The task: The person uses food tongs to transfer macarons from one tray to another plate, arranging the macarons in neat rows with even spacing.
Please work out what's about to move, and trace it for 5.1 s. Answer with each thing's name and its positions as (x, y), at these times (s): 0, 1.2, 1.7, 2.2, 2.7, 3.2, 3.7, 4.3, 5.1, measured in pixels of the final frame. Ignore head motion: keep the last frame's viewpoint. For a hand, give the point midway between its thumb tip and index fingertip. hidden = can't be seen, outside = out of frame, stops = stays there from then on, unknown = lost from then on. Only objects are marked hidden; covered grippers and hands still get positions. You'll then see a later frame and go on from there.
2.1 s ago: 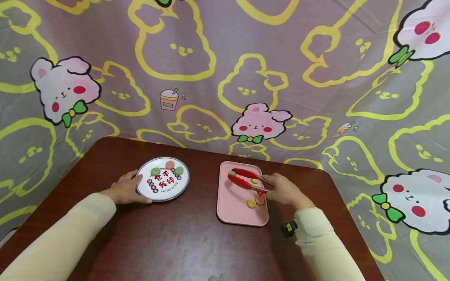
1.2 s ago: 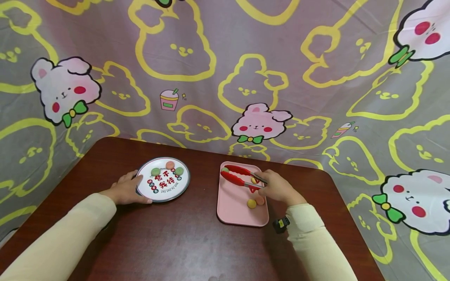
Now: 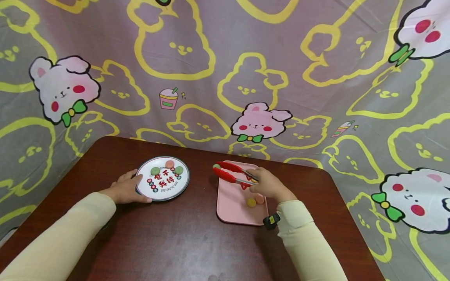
red and steel food tongs: (235, 174) (225, 172) (220, 171) (216, 171) (212, 172) (207, 173) (202, 173) (197, 174) (191, 174)
green macaron: (217, 167) (206, 165) (201, 164) (198, 164) (193, 165) (189, 166) (185, 166) (181, 167) (175, 168)
right hand: (247, 180) (237, 179) (232, 178) (228, 178) (225, 181) (220, 180) (216, 180) (212, 182) (205, 182)

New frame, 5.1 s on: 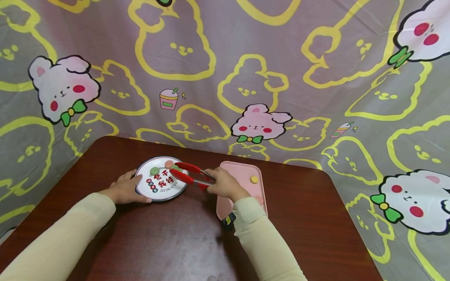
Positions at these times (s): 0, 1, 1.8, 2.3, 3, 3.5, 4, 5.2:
red and steel food tongs: (191, 175) (185, 175) (181, 177) (180, 178) stops
green macaron: (174, 168) (168, 168) (166, 171) (165, 172) stops
right hand: (205, 182) (198, 182) (195, 183) (193, 183) stops

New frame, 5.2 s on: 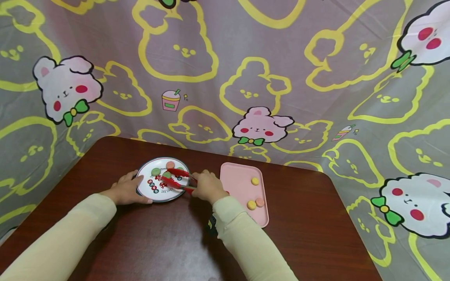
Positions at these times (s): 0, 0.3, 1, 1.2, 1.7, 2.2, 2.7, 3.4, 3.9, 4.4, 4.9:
red and steel food tongs: (179, 180) (178, 180) (179, 178) (179, 177) (184, 174) (189, 173) (193, 172) (206, 170) (212, 171) (219, 173) (228, 178)
right hand: (192, 185) (192, 184) (195, 184) (196, 183) (200, 181) (205, 181) (210, 181) (222, 184) (229, 183) (237, 186) (245, 192)

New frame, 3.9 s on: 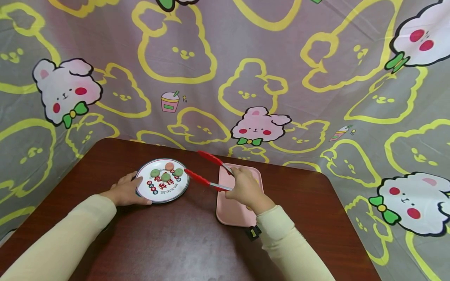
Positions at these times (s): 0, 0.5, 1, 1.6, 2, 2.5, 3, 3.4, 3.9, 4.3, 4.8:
red and steel food tongs: (211, 171) (218, 174) (227, 178) (233, 184) (236, 186) (243, 192) (247, 195) (251, 199) (255, 204) (259, 206) (265, 209)
right hand: (228, 183) (236, 186) (244, 192) (249, 195) (252, 197) (260, 201) (264, 205) (268, 209) (273, 213) (278, 215) (282, 219)

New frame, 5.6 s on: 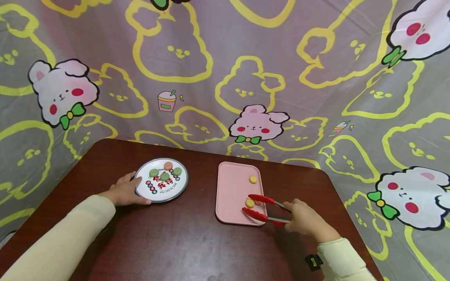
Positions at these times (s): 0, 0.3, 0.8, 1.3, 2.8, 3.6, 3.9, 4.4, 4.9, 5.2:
red and steel food tongs: (266, 209) (267, 209) (267, 209) (267, 210) (265, 203) (259, 191) (255, 188) (250, 184) (246, 179) (242, 178)
yellow macaron: (250, 203) (250, 203) (250, 203) (249, 203) (246, 195) (240, 184) (236, 181) (231, 177) (227, 173) (223, 172)
right hand: (285, 218) (285, 218) (285, 217) (284, 219) (281, 212) (276, 200) (272, 195) (266, 190) (259, 187) (258, 184)

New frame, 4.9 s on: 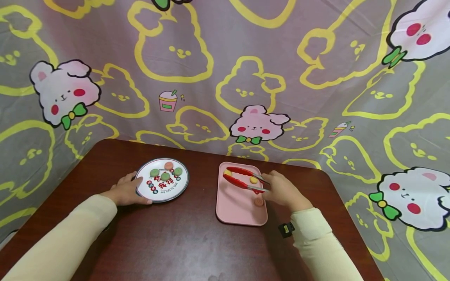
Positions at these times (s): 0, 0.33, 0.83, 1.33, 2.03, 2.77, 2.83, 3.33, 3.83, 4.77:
red and steel food tongs: (246, 180) (243, 178) (239, 176) (235, 175) (228, 174) (221, 174) (220, 174) (215, 175) (210, 176) (203, 179)
yellow macaron: (227, 173) (224, 172) (220, 170) (216, 169) (209, 168) (202, 168) (201, 168) (196, 169) (191, 170) (184, 174)
right hand: (259, 187) (259, 184) (255, 183) (250, 182) (242, 181) (237, 184) (236, 183) (231, 183) (227, 185) (218, 185)

